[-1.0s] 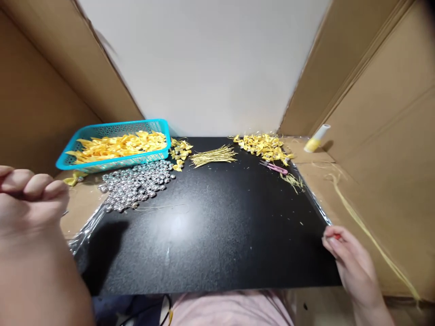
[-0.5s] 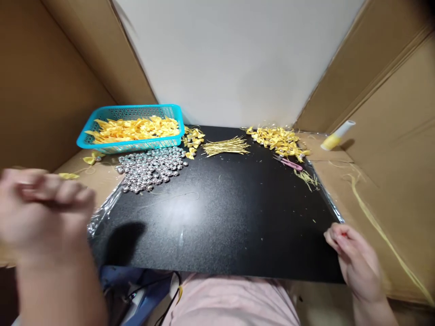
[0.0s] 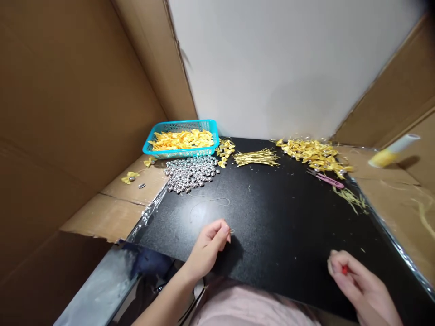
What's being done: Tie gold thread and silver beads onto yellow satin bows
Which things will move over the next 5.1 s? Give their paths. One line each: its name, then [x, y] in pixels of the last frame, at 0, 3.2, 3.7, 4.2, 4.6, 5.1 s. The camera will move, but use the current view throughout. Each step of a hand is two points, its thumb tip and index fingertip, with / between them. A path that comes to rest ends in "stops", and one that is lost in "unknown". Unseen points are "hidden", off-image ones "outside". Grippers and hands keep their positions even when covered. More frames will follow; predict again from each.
red needle threader: [344, 270] outside outside outside [308, 190] [293, 200]
right hand: [327, 266]/[339, 282] outside outside [415, 214]/outside [281, 198]/[304, 194] [269, 214]/[293, 205]

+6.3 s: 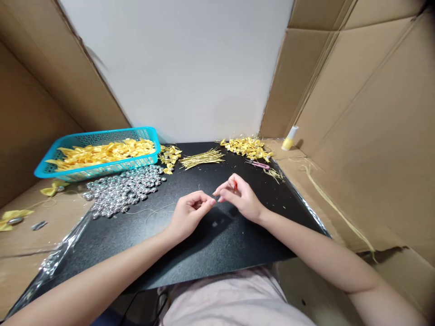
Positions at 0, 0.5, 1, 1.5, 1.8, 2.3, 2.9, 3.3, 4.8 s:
red needle threader: [235, 185] [235, 194] [235, 196] [235, 198] [235, 198] [235, 199] [235, 200] [235, 200] [237, 203]
sewing needle: hidden [214, 196] [215, 197] [214, 199] [214, 200] [215, 200] [215, 201] [216, 202] [216, 207]
left hand: [216, 202]/[210, 210] [213, 203]/[208, 213] [214, 204]/[207, 215] [212, 205]/[206, 216] [213, 205]/[205, 218] [212, 205]/[205, 218] [213, 207]/[206, 220] [216, 208]/[203, 220] [216, 212]/[205, 224]
right hand: [221, 189]/[234, 189] [223, 194]/[228, 203] [223, 196]/[228, 205] [221, 197]/[228, 207] [223, 198]/[229, 208] [221, 198]/[228, 208] [221, 199]/[228, 208] [222, 200]/[228, 209] [223, 203]/[230, 213]

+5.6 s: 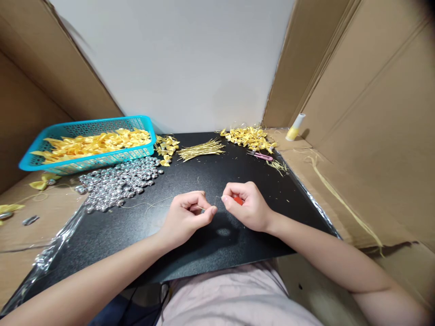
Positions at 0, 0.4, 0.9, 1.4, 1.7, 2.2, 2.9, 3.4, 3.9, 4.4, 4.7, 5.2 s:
red needle threader: [238, 199] [237, 200] hidden hidden hidden [223, 195] [224, 170] hidden hidden hidden hidden hidden
gold thread strand: [151, 206] [151, 205] [150, 205] [150, 205] [150, 205] [150, 206] [144, 198] [131, 181] [144, 206] [151, 199] [152, 197] [152, 192]
sewing needle: [215, 202] [215, 202] [214, 202] [211, 198] [211, 198] [211, 199] [203, 171] [169, 42] [174, 58] [177, 71] [179, 73] [183, 73]
left hand: [215, 209]/[204, 220] [216, 209]/[203, 222] [217, 208]/[203, 220] [214, 204]/[199, 217] [215, 205]/[198, 218] [214, 204]/[199, 217] [205, 177]/[194, 191] [180, 51]/[162, 110] [181, 78]/[168, 121] [190, 84]/[165, 123] [192, 83]/[167, 123] [195, 87]/[174, 120]
right hand: [222, 199]/[231, 210] [222, 200]/[229, 209] [219, 201]/[221, 209] [220, 201]/[217, 197] [219, 200]/[221, 194] [213, 210]/[223, 197] [223, 173]/[217, 165] unknown

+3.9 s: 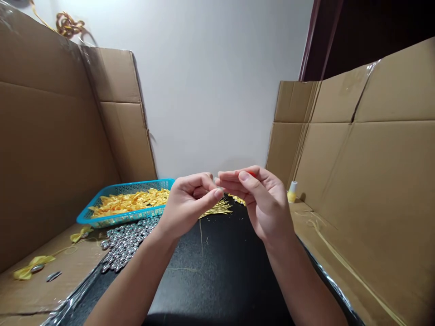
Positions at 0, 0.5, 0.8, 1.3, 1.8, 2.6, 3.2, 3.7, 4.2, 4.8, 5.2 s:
red needle threader: [250, 174] [249, 176] [248, 176] [247, 176] [246, 175] [242, 176] [236, 172] [234, 169] [229, 172] stops
left hand: [224, 190]/[214, 203] [225, 188]/[212, 203] [225, 187]/[212, 203] [226, 188]/[214, 201] [226, 188]/[214, 200] [225, 188]/[213, 200] [224, 186]/[217, 196] [217, 173]/[217, 183] [214, 170]/[218, 181] [210, 169]/[215, 179] [214, 173]/[218, 183]
right hand: [239, 172]/[235, 178] [237, 173]/[234, 177] [237, 173]/[234, 176] [235, 173]/[233, 177] [236, 173]/[232, 177] [231, 174]/[227, 176] [228, 172]/[224, 172] [234, 170]/[231, 170] [230, 172]/[227, 172] [232, 171]/[229, 171] [232, 172]/[230, 174]

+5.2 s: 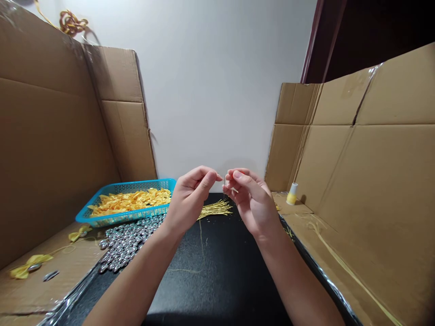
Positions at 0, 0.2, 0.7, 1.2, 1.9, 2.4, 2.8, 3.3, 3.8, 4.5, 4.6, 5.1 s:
gold thread strand: [202, 244] [202, 245] [202, 245] [201, 243] [222, 244] [217, 251] [217, 252] [218, 248] stops
left hand: [216, 173]/[220, 184] [215, 174]/[219, 185] [215, 174]/[218, 184] [214, 170]/[217, 180] [211, 176]/[220, 176] [219, 180]/[219, 183] [220, 180]/[219, 184] [219, 186]/[217, 184] [223, 183]/[221, 186] [214, 195]/[211, 195] [214, 194]/[210, 196] [218, 188]/[215, 195]
right hand: [234, 173]/[233, 174] [235, 173]/[232, 175] [234, 173]/[232, 175] [232, 174]/[229, 174] [230, 173]/[228, 172] [226, 175]/[225, 174] [225, 175]/[222, 175] [225, 175]/[222, 174] [223, 174]/[222, 175] [225, 173]/[224, 173] stops

